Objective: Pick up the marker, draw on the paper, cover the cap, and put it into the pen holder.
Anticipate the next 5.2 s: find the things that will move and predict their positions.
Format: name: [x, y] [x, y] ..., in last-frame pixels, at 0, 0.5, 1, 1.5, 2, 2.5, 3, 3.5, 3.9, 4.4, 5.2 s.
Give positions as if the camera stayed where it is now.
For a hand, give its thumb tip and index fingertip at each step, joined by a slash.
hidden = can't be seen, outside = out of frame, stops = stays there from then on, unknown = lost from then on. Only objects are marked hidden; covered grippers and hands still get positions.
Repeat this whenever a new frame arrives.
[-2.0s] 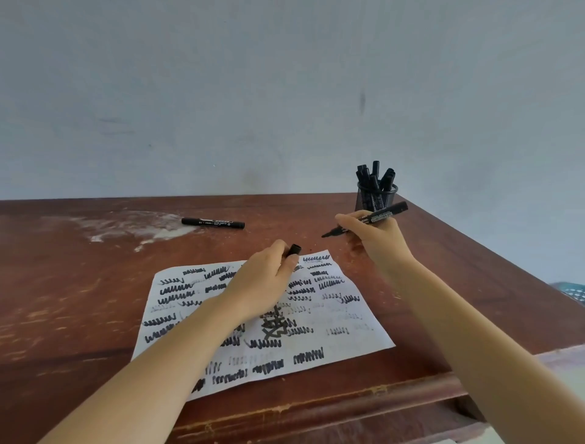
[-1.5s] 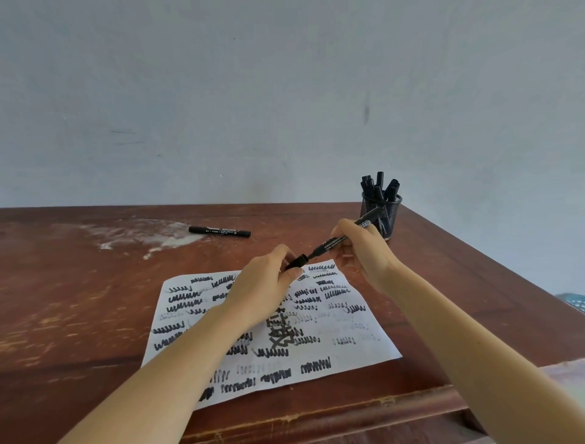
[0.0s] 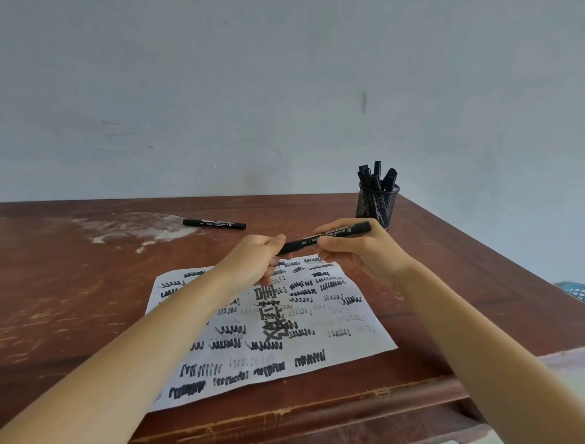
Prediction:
black marker: [323, 238] [342, 241] [425, 148] [394, 183] [381, 185] hidden hidden hidden hidden hidden hidden
black marker: [215, 224] [215, 224] [215, 224] [215, 224] [215, 224] [215, 224] [215, 224] [232, 220] [283, 229] [351, 243] [364, 273]
black marker cap: [289, 247] [315, 232] [437, 126] [402, 165] [386, 165] hidden hidden hidden hidden hidden hidden
black marker cap: [192, 222] [192, 222] [192, 222] [192, 222] [192, 222] [192, 222] [192, 222] [210, 224] [253, 232] [323, 252] [303, 285]
left hand: [285, 233]/[291, 261] [306, 226]/[307, 225] [318, 253]/[314, 244] [315, 254]/[313, 245] [315, 253]/[314, 246] [308, 249]/[308, 244] [229, 255]/[232, 251] [228, 256]/[227, 242] [264, 236]/[260, 222] [333, 252]/[313, 263] [329, 313]/[302, 297]
right hand: [323, 242]/[314, 236] [336, 244]/[334, 244] [422, 151]/[423, 147] [401, 166]/[404, 155] [386, 170]/[381, 165] [345, 176]/[341, 169] [229, 226]/[233, 214] [243, 215]/[251, 224] [310, 224]/[303, 231] [323, 239]/[338, 248] [331, 280]/[349, 288]

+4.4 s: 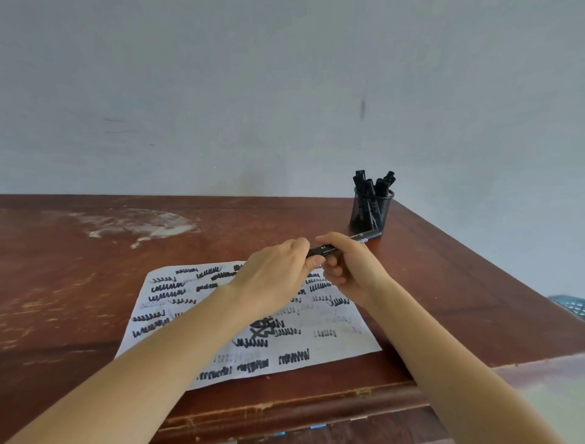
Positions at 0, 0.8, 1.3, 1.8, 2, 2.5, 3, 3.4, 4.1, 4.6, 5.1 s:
black marker: [340, 244] [351, 274] [343, 279] [350, 276] [353, 276] [361, 270] [338, 207] [302, 218] [286, 224] [295, 211] [343, 229]
black marker cap: [313, 253] [291, 284] [291, 287] [291, 287] [290, 288] [290, 287] [253, 231] [248, 248] [259, 238] [263, 219] [321, 220]
left hand: [322, 253]/[303, 263] [316, 313]/[292, 296] [316, 317]/[293, 297] [316, 317]/[296, 290] [315, 318]/[295, 290] [314, 319]/[292, 296] [262, 233]/[261, 237] [257, 253]/[255, 250] [259, 238]/[259, 248] [264, 215]/[269, 236] [311, 227]/[307, 232]
right hand: [314, 240]/[328, 249] [321, 281]/[337, 289] [314, 281]/[328, 290] [325, 280]/[336, 288] [328, 280]/[340, 290] [339, 276]/[349, 286] [320, 199]/[314, 214] [295, 212]/[293, 223] [280, 217]/[283, 225] [297, 207]/[299, 213] [333, 237]/[333, 236]

